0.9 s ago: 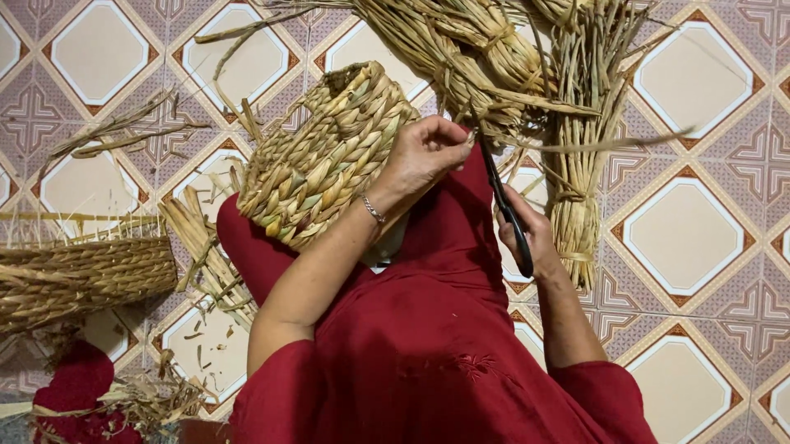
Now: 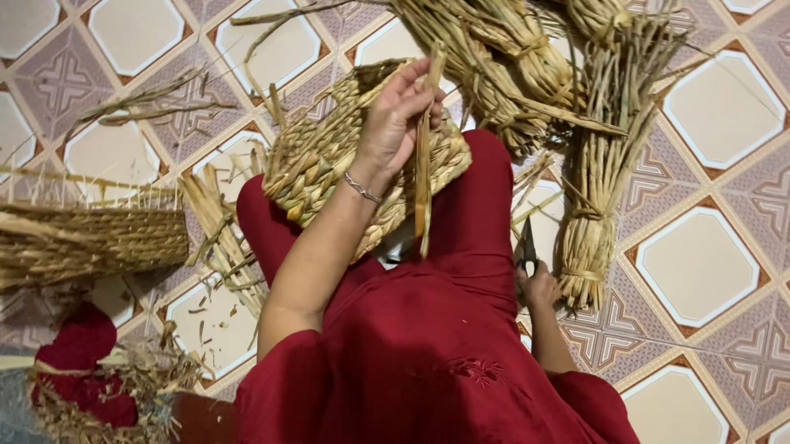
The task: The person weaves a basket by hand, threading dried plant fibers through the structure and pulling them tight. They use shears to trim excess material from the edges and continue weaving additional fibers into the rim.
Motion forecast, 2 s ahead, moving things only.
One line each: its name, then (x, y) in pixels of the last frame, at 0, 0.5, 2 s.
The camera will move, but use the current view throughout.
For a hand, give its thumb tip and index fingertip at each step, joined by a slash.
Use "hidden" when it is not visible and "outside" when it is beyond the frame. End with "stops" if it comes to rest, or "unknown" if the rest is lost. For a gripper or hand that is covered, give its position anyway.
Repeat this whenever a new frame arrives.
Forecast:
small bunch of dried fiber strips: (423, 154) (365, 156) hidden
left hand: (432, 91)/(434, 67) (334, 116)/(329, 98) (240, 208)/(209, 191)
right hand: (518, 270)/(536, 262) (544, 177)/(543, 174) (437, 122)/(431, 109)

